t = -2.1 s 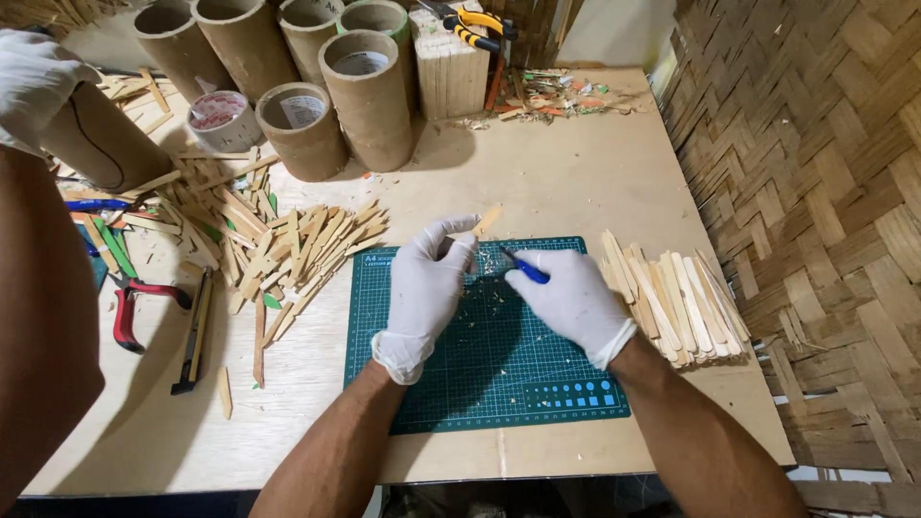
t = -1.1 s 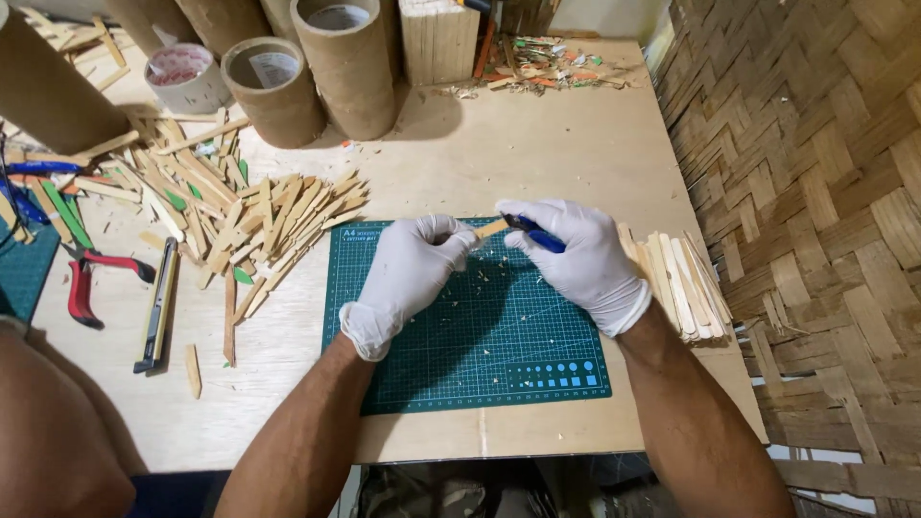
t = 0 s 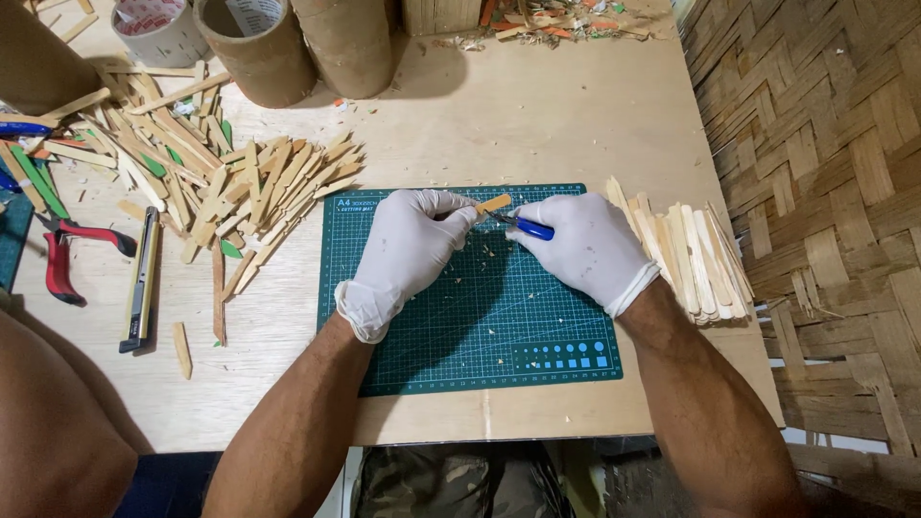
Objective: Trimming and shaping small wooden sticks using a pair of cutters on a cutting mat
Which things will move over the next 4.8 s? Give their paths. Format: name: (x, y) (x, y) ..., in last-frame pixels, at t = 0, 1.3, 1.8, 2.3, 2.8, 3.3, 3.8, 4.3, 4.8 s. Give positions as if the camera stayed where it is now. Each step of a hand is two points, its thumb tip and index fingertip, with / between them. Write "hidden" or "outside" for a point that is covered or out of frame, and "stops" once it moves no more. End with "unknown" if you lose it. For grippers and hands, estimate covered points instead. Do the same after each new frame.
blue-handled cutters: (527, 226) (569, 181) (572, 174) (595, 159) (583, 166) (531, 197) (525, 193) (534, 192) (542, 183)
notched orange-brown wooden stick: (484, 209) (506, 201) (512, 197) (515, 179) (503, 156) (449, 165) (474, 160) (499, 151) (502, 140)
pale pointed wooden stick: (486, 207) (501, 199) (504, 195) (508, 175) (494, 152) (446, 161) (468, 157) (439, 143) (264, 116)
left hand: (473, 216)/(480, 210) (484, 214)/(490, 210) (499, 224)/(504, 178) (473, 190)/(487, 174) (478, 186)/(463, 142) (474, 181)/(473, 174) (486, 188)/(479, 165) (455, 171)/(441, 155) (272, 144)/(266, 128)
right hand: (516, 228)/(514, 220) (523, 190)/(530, 198) (532, 195)/(537, 191) (552, 170)/(555, 168) (539, 164)/(540, 162) (484, 210)/(497, 190) (486, 208)/(494, 204) (496, 203)/(503, 198) (502, 196)/(510, 192)

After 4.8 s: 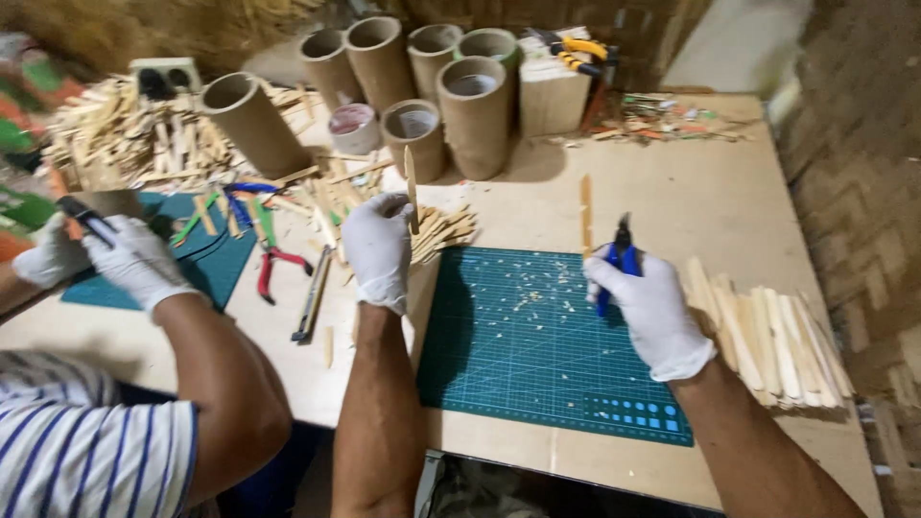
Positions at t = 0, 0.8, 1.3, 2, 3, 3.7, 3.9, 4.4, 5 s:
blue-handled cutters: (620, 255) (649, 245) (656, 243) (613, 298) (612, 330) stops
notched orange-brown wooden stick: (586, 217) (618, 199) (624, 196) (587, 300) stops
left hand: (413, 209)/(411, 198) (562, 361)/(566, 369) (695, 390)/(703, 353) (423, 217)/(501, 152) (489, 230)/(487, 171) (523, 213)/(530, 175) (521, 213)/(503, 178) (382, 223)/(368, 186) (311, 281)/(357, 205)
right hand: (585, 263)/(592, 260) (613, 248)/(618, 255) (615, 248)/(623, 250) (589, 310)/(603, 296) (483, 356)/(503, 318) (564, 320)/(533, 311) (553, 331)/(524, 331) (438, 357)/(441, 378) (255, 313)/(288, 209)

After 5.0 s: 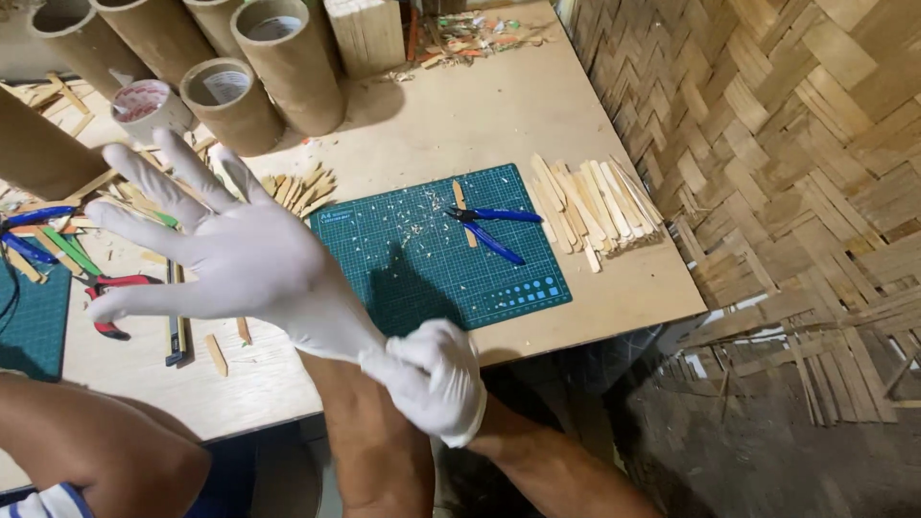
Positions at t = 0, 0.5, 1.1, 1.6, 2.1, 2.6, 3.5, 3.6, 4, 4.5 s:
blue-handled cutters: (486, 226) (481, 218) (543, 155) (611, 140) (577, 158) (530, 175) (539, 175) (538, 177) (560, 173) (471, 163)
notched orange-brown wooden stick: (465, 213) (465, 213) (465, 213) (465, 213) (465, 213) (467, 214) (470, 216) (475, 225) (462, 181) (405, 184)
pale wooden craft stick: hidden hidden hidden hidden hidden hidden hidden hidden (572, 179) (447, 164)
left hand: (152, 266)/(180, 177) (397, 127)/(343, 95) (444, 156)/(440, 171) (589, 311)/(583, 315) (557, 342)/(531, 351) (514, 337)/(530, 343) (462, 210)/(455, 209) (475, 212)/(462, 209) (461, 200)/(458, 199) (416, 188)/(409, 178)
right hand: (94, 322)/(86, 202) (474, 259)/(488, 195) (533, 171)/(523, 145) (640, 120)/(605, 95) (535, 155)/(588, 96) (504, 170)/(486, 143) (549, 193)/(561, 188) (556, 195)/(564, 187) (565, 192)/(569, 196) (453, 187)/(452, 180)

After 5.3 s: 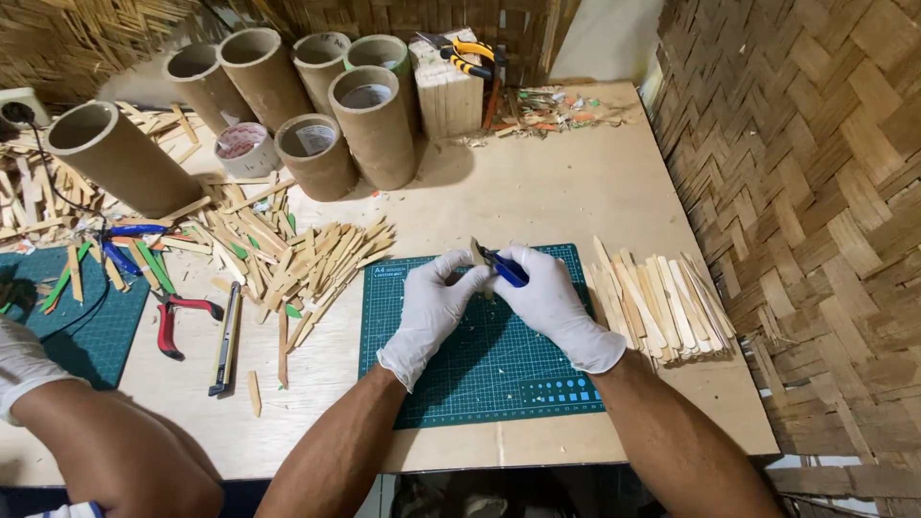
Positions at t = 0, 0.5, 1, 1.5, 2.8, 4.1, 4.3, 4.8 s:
blue-handled cutters: (505, 266) (537, 257) (533, 253) (511, 267) (506, 267) stops
notched orange-brown wooden stick: (479, 259) (495, 262) (499, 273) (476, 262) (484, 262) (463, 256) stops
pale wooden craft stick: (478, 255) (497, 260) (501, 272) (474, 258) (484, 261) (466, 253) stops
left hand: (496, 269)/(488, 260) (497, 273)/(496, 276) (508, 281)/(507, 269) (484, 270)/(476, 266) (493, 273)/(486, 256) (480, 264)/(467, 239) stops
right hand: (491, 279)/(490, 260) (505, 251)/(505, 239) (511, 251)/(511, 246) (486, 285)/(494, 269) (484, 287)/(489, 264) (484, 271)/(487, 259) stops

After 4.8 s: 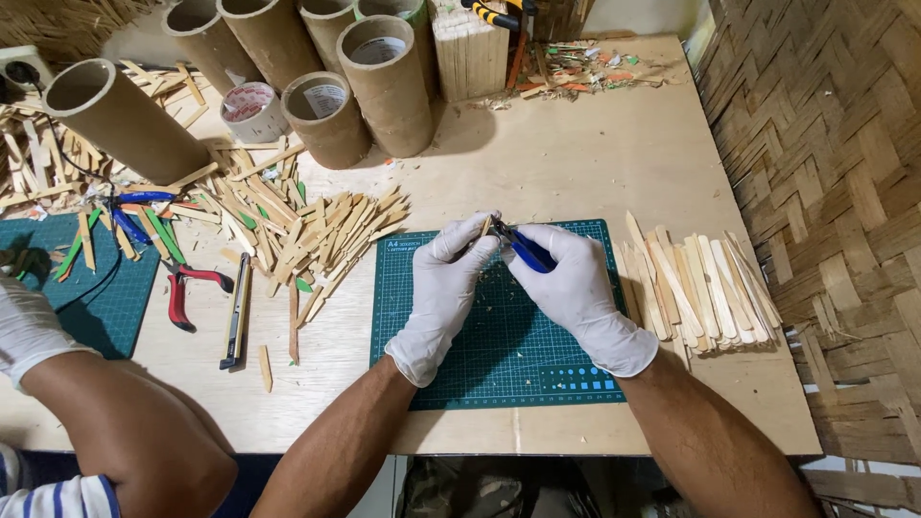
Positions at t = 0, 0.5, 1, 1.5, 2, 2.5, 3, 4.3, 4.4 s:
blue-handled cutters: (525, 248) (528, 248) (543, 230) (584, 210) (589, 209) (578, 213) (575, 217) (520, 252) (520, 253)
notched orange-brown wooden stick: (482, 230) (482, 227) (506, 243) (525, 227) (516, 228) (519, 230) (518, 236) (493, 213) (494, 211)
pale wooden craft stick: (485, 227) (484, 224) (508, 240) (527, 223) (520, 224) (521, 227) (519, 233) (496, 211) (496, 209)
left hand: (504, 240)/(490, 212) (498, 241)/(486, 213) (521, 255)/(517, 231) (506, 248)/(505, 221) (507, 248)/(492, 195) (511, 243)/(506, 218) (515, 253)/(513, 240) (484, 225)/(490, 218) (484, 224)/(490, 218)
right hand: (504, 245)/(506, 232) (510, 240)/(508, 242) (516, 238)/(520, 244) (556, 216)/(560, 225) (557, 214)/(561, 225) (548, 218)/(552, 225) (543, 223)/(547, 232) (495, 258)/(497, 261) (495, 258)/(497, 261)

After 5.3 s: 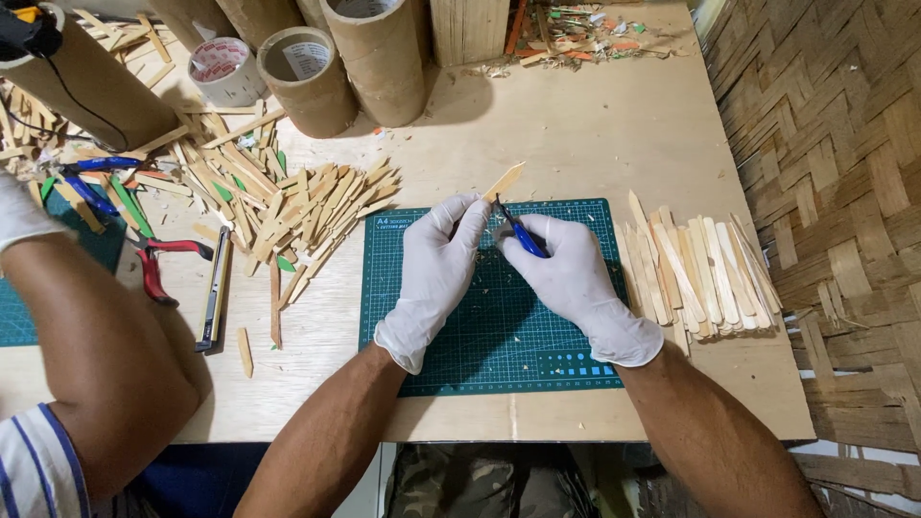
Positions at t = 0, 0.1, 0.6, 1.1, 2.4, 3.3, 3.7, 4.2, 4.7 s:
blue-handled cutters: (522, 235) (522, 236) (521, 241) (524, 241) (543, 244) (560, 240) (564, 204) (594, 193) (606, 185)
notched orange-brown wooden stick: (495, 190) (494, 191) (495, 194) (496, 194) (503, 217) (495, 208) (515, 218) (527, 213) (533, 211)
pale wooden craft stick: (497, 187) (496, 188) (498, 191) (498, 191) (505, 215) (498, 205) (517, 216) (528, 212) (535, 210)
left hand: (485, 204)/(492, 201) (486, 204)/(493, 201) (488, 206)/(495, 221) (485, 206)/(494, 223) (489, 226)/(500, 210) (485, 220)/(493, 219) (502, 228)/(509, 230) (494, 213)/(510, 205) (496, 229)/(504, 225)
right hand: (505, 237)/(499, 244) (504, 238)/(500, 248) (510, 239)/(517, 267) (512, 237)/(522, 270) (524, 263)/(521, 248) (535, 260)/(531, 232) (538, 206)/(536, 207) (562, 198)/(563, 208) (575, 193)/(578, 199)

